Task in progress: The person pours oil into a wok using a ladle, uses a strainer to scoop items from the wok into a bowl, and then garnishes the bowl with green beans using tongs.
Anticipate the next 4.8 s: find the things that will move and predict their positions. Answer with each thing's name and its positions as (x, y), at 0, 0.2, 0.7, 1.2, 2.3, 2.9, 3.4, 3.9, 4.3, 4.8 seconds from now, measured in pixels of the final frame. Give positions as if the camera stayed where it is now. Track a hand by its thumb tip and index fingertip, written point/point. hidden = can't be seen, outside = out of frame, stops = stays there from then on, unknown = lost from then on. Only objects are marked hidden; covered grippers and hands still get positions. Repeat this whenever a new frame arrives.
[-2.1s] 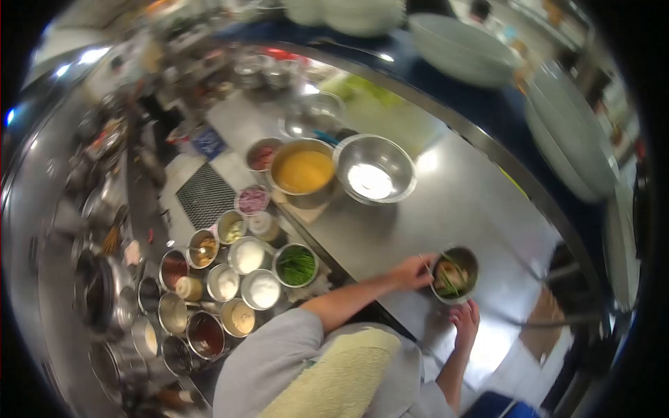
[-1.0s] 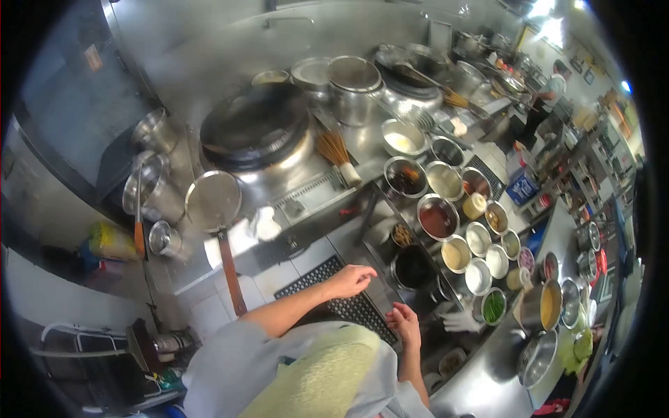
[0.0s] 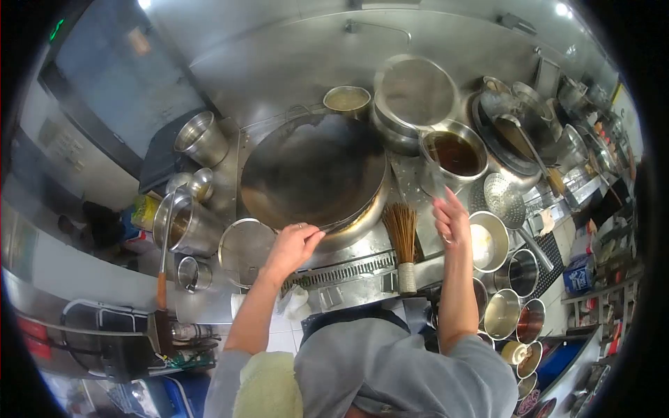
fine mesh strainer with metal handle: (416, 102) (332, 88) (250, 92) (254, 118) (329, 171) (301, 180) (301, 180) (308, 178) (304, 176) (290, 151)
long steel ladle with wooden handle: (166, 240) (166, 240) (166, 240) (166, 240) (155, 239) (169, 218) (369, 160) (486, 194) (475, 186) (477, 184)
left hand: (319, 236)/(315, 235) (328, 230)/(325, 229) (307, 252)/(302, 240) (253, 313)/(252, 308) (141, 280)/(138, 275) (179, 263)/(178, 268) (297, 283)/(308, 266) (241, 237)/(262, 240) (267, 245)/(281, 239) (265, 255)/(272, 240)
right hand: (442, 204)/(445, 187) (384, 160)/(378, 147) (288, 107)/(286, 105) (273, 116)/(277, 116) (376, 227)/(370, 226) (298, 262)/(292, 254) (353, 229)/(352, 212) (485, 221)/(483, 210) (472, 207)/(478, 209) (487, 184)/(492, 194)

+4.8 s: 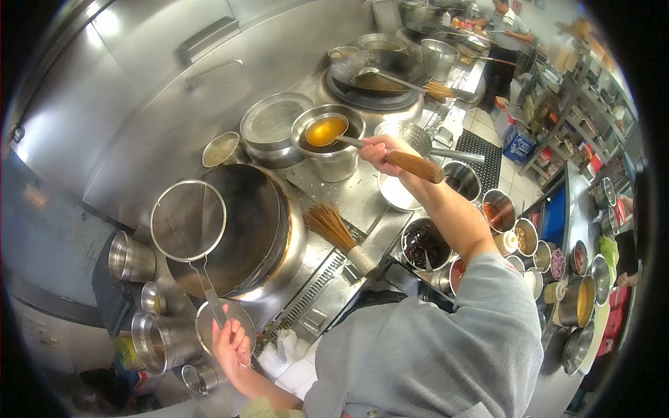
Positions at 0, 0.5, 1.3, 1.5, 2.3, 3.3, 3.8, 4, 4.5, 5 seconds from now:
fine mesh strainer with metal handle: (190, 227) (211, 229) (223, 228) (224, 220) (218, 231) (226, 223) (227, 234) (216, 234) (216, 234) (222, 229)
long steel ladle with wooden handle: (361, 144) (350, 133) (283, 209) (320, 159) (363, 132) (310, 154) (293, 194) (349, 147) (341, 134) (297, 163)
left hand: (225, 323)/(223, 307) (236, 324)/(236, 309) (240, 310)/(242, 299) (237, 313)/(240, 300) (230, 325)/(236, 310) (237, 308)/(243, 295) (244, 318)/(248, 307) (233, 333)/(238, 319) (235, 334)/(235, 317) (248, 320)/(248, 304)
right hand: (363, 139)/(373, 144) (355, 125)/(350, 136) (293, 235)/(288, 220) (329, 176)/(328, 174) (366, 126)/(367, 126) (324, 147)/(313, 161) (312, 227)/(307, 198) (352, 178)/(350, 153) (342, 126)/(336, 137) (299, 157)/(292, 174)

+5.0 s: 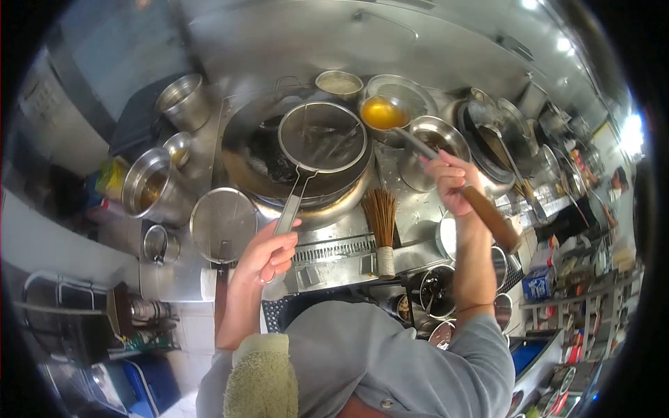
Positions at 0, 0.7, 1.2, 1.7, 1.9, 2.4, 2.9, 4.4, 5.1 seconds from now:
fine mesh strainer with metal handle: (321, 143) (270, 158) (318, 142) (316, 143) (317, 144) (301, 149) (302, 141) (316, 147) (312, 137)
long steel ladle with wooden handle: (424, 150) (463, 178) (463, 175) (475, 166) (466, 156) (366, 163) (464, 171) (396, 168) (468, 178)
left hand: (292, 236)/(299, 223) (281, 238)/(284, 230) (278, 235)/(289, 224) (277, 231)/(288, 222) (280, 230)/(292, 219) (286, 230)/(294, 221) (267, 235)/(276, 220) (286, 234)/(294, 222) (266, 235)/(276, 221)
right hand: (445, 150)/(428, 156) (467, 205)/(468, 185) (474, 170)/(476, 180) (486, 166)/(487, 174) (483, 157)/(469, 161) (378, 191)/(372, 183) (462, 199)/(469, 177) (409, 176)/(402, 177) (463, 200)/(471, 184)

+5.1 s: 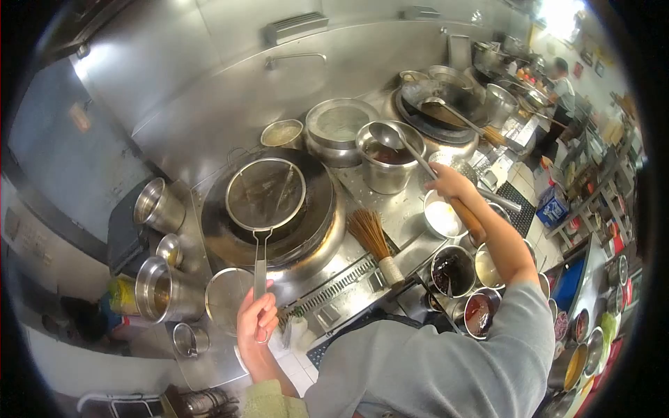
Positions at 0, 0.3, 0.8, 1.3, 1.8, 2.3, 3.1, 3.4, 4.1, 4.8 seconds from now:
fine mesh strainer with metal handle: (266, 201) (269, 197) (265, 204) (285, 202) (274, 198) (263, 190) (355, 130) (392, 145) stops
long steel ladle with wooden handle: (421, 162) (414, 158) (423, 153) (382, 156) (320, 206) (314, 204) (314, 215) (342, 225) (319, 213) (243, 287)
left hand: (265, 297)/(269, 282) (267, 292)/(272, 278) (262, 299)/(267, 285) (272, 291)/(278, 280) (264, 298)/(269, 286) (256, 299)/(262, 284) (380, 209)/(391, 203) (440, 198)/(440, 197) (350, 297)/(336, 277) (270, 347)/(263, 343)
right hand: (426, 184)/(427, 165) (413, 148)/(418, 155) (432, 144)/(437, 152) (398, 146)/(391, 157) (331, 240)/(327, 217) (329, 246)/(330, 210) (338, 266)/(335, 252) (365, 268)/(360, 248) (321, 246)/(331, 218) (336, 335)/(334, 315)

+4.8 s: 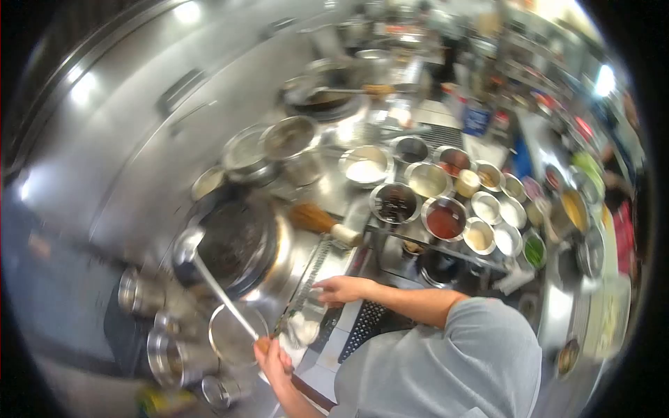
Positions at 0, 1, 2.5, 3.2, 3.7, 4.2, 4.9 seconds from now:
long steel ladle with wooden handle: (225, 298) (249, 322) hidden hidden hidden (172, 367) (172, 367)
left hand: (274, 340)/(267, 340) (294, 353)/(290, 356) (192, 372)/(188, 367) unknown
right hand: (321, 300)/(311, 286) (475, 301)/(475, 303) (471, 308)/(473, 302) unknown

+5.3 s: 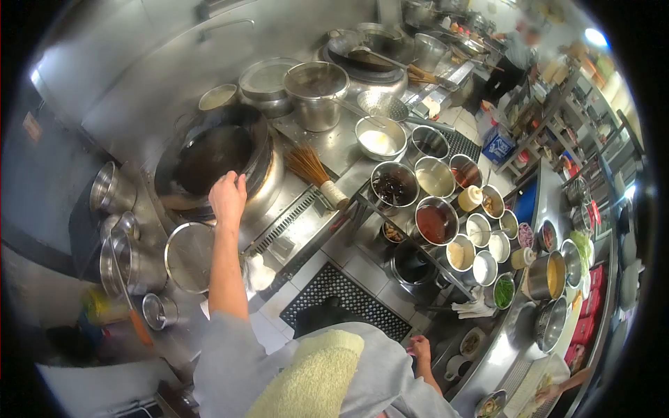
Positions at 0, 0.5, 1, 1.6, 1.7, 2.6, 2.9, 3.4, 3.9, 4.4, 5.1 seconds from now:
long steel ladle with wooden handle: (119, 275) (119, 275) (122, 276) (124, 181) (151, 138) (229, 38) (200, 57) (108, 234) hidden hidden hidden
left hand: (244, 176)/(235, 178) (180, 270)/(160, 257) (138, 304)/(131, 301) (146, 204)/(143, 209) (160, 158)/(158, 163) (238, 46)/(236, 47) (209, 68)/(206, 71) (121, 262)/(120, 261) (143, 303)/(137, 300) (360, 284)/(358, 275) (410, 327)/(417, 323)
right hand: (412, 340)/(411, 340) (413, 366)/(412, 368) (419, 326)/(416, 328) (419, 353)/(417, 355) (420, 339)/(418, 340) (394, 342)/(394, 342) (403, 331)/(402, 332) (416, 347)/(413, 349) (414, 337)/(413, 340) (414, 364)/(411, 363) (359, 390)/(354, 389)

